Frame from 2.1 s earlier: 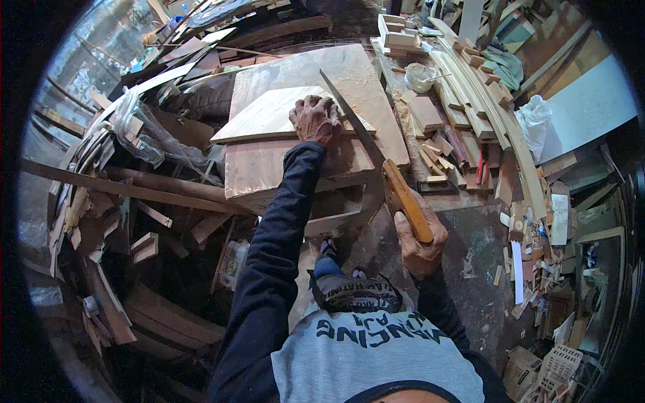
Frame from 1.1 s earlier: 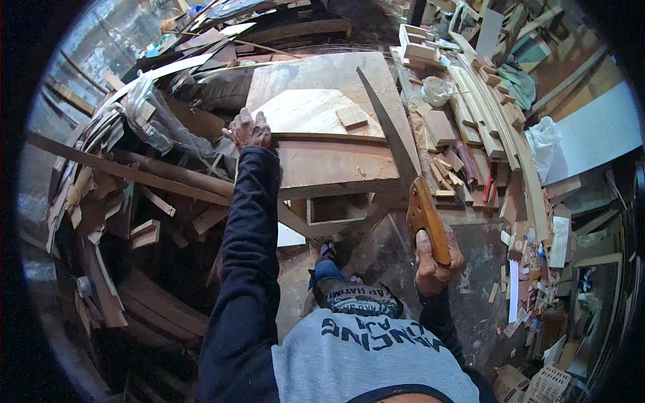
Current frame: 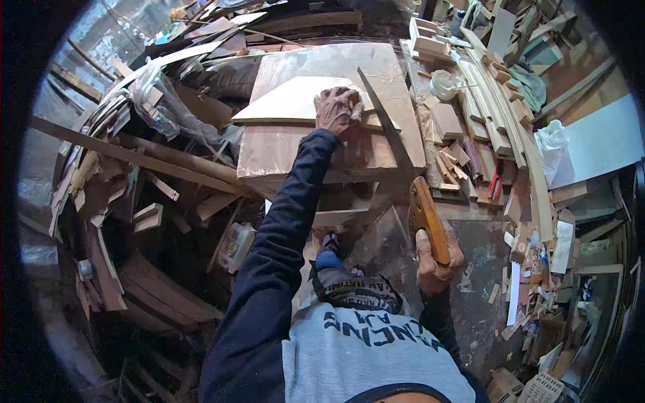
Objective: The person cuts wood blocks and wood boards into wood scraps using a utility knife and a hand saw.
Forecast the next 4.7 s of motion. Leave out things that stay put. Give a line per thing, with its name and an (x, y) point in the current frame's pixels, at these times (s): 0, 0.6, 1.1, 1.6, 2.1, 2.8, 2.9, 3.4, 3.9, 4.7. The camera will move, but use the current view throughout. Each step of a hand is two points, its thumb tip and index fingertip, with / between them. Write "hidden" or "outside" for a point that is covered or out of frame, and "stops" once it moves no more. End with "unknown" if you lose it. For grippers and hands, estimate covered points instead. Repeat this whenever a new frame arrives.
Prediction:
hand saw with wooden handle: (415, 179) (413, 180) (412, 182) (413, 182) (409, 185) (408, 180) (408, 179) (412, 188) (412, 175) (407, 161)
right hand: (424, 234)/(436, 214) (422, 236)/(437, 214) (419, 237)/(434, 215) (420, 240)/(435, 216) (416, 243)/(431, 219) (417, 239)/(430, 215) (418, 240)/(432, 215) (423, 245)/(433, 219) (428, 233)/(438, 204) (420, 222)/(428, 202)

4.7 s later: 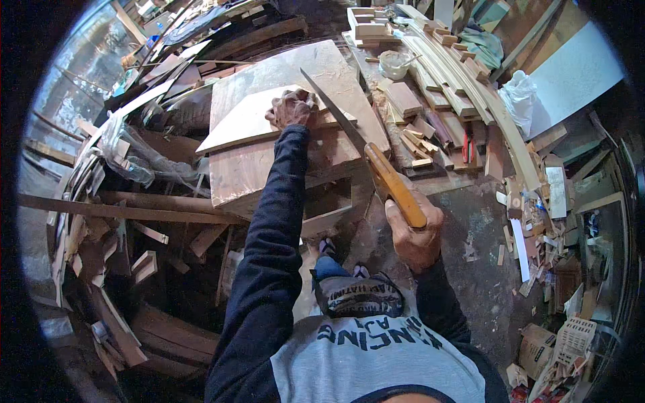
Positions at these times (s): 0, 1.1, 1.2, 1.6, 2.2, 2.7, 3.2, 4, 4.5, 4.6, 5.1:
hand saw with wooden handle: (367, 148) (362, 146) (359, 136) (357, 134) (363, 141) (360, 145) (363, 148) (353, 128) (351, 123) (358, 139) (361, 148)
right hand: (395, 204)/(398, 183) (397, 201)/(395, 172) (392, 195)/(390, 167) (391, 192)/(390, 166) (395, 203)/(393, 177) (392, 201)/(389, 172) (391, 205)/(392, 176) (383, 185)/(383, 160) (379, 183)/(380, 159) (386, 197)/(387, 171) (389, 203)/(390, 176)

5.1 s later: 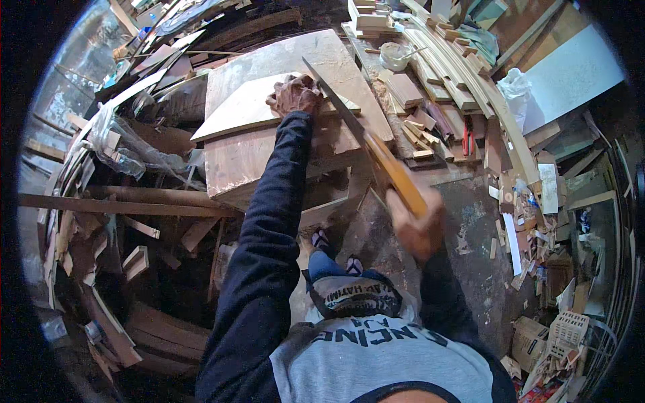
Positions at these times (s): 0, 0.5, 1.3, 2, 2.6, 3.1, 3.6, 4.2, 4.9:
hand saw with wooden handle: (367, 136) (369, 142) (354, 113) (351, 116) (367, 128) (369, 139) (372, 149) (357, 137) (374, 138)
left hand: (315, 87)/(309, 85) (315, 89)/(310, 85) (318, 84)/(311, 83) (315, 94)/(309, 85) (318, 99)/(311, 85) (317, 99)/(312, 91) (316, 102)/(315, 92) (320, 100)/(317, 88) (314, 101)/(311, 88)
right hand: (396, 193)/(396, 165) (398, 200)/(397, 172) (381, 174)/(380, 151) (376, 171)/(379, 145) (392, 189)/(394, 165) (395, 200)/(399, 170) (400, 208)/(403, 176) (384, 198)/(386, 170) (400, 197)/(404, 169)

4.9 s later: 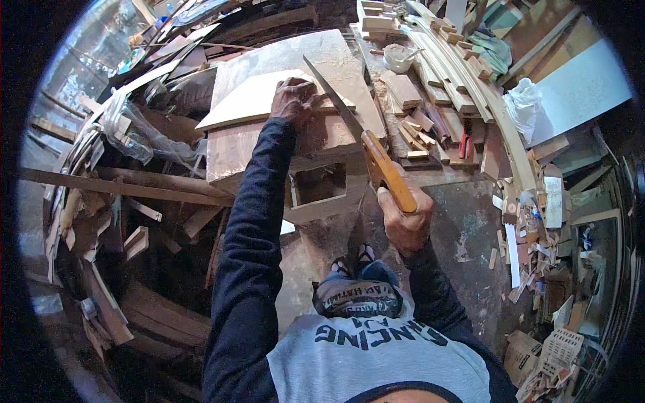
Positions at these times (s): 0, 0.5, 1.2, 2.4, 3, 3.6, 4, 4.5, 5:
hand saw with wooden handle: (364, 134) (371, 161) (360, 142) (369, 150) (369, 149) (364, 151) (364, 150) (370, 150) (369, 151)
left hand: (316, 98)/(314, 86) (317, 100)/(318, 90) (321, 104)/(319, 91) (318, 101)/(318, 93) (317, 104)/(317, 93) (355, 234)/(355, 228) (323, 99)/(315, 83) (324, 94)/(320, 81) unknown
right hand: (386, 193)/(393, 166) (392, 222)/(398, 191) (383, 204)/(387, 175) (387, 211)/(394, 187) (390, 207)/(396, 182) (383, 206)/(389, 187) (382, 212)/(388, 185) (385, 208)/(395, 184) (385, 210)/(390, 190)

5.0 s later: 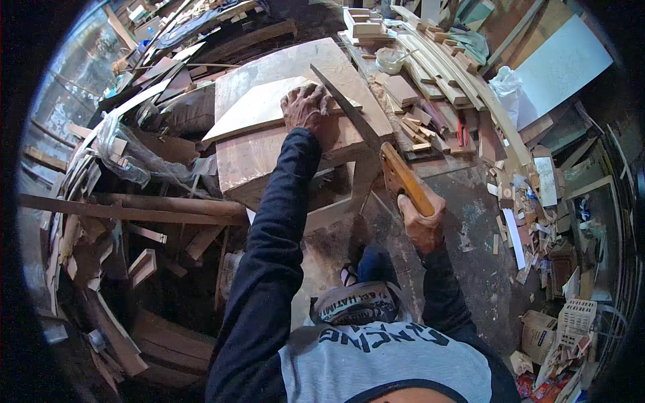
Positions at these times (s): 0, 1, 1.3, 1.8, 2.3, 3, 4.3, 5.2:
hand saw with wooden handle: (382, 145) (380, 144) (382, 147) (388, 158) (394, 167) (377, 137) (398, 162) (391, 148)
right hand: (404, 197)/(405, 180) (405, 197)/(406, 175) (403, 200)/(407, 180) (409, 212)/(413, 190) (416, 223)/(422, 197) (404, 191)/(403, 166) (425, 219)/(426, 192) (415, 197)/(414, 169)

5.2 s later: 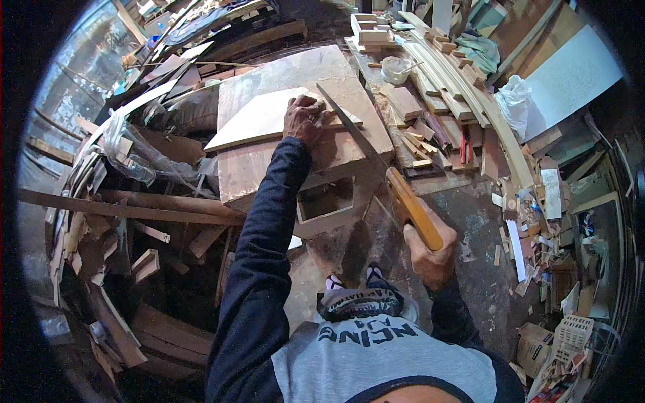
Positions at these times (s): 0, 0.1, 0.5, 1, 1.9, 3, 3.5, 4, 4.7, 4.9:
hand saw with wooden handle: (388, 169) (379, 151) (387, 169) (387, 168) (388, 179) (387, 167) (387, 179) (373, 149) (367, 149) (367, 139)
right hand: (409, 221)/(411, 192) (404, 206)/(403, 180) (410, 220)/(412, 191) (407, 222)/(410, 195) (406, 231)/(411, 204) (406, 225)/(414, 200) (409, 237)/(414, 209) (400, 211)/(401, 182) (394, 201)/(392, 175) (395, 200)/(393, 174)

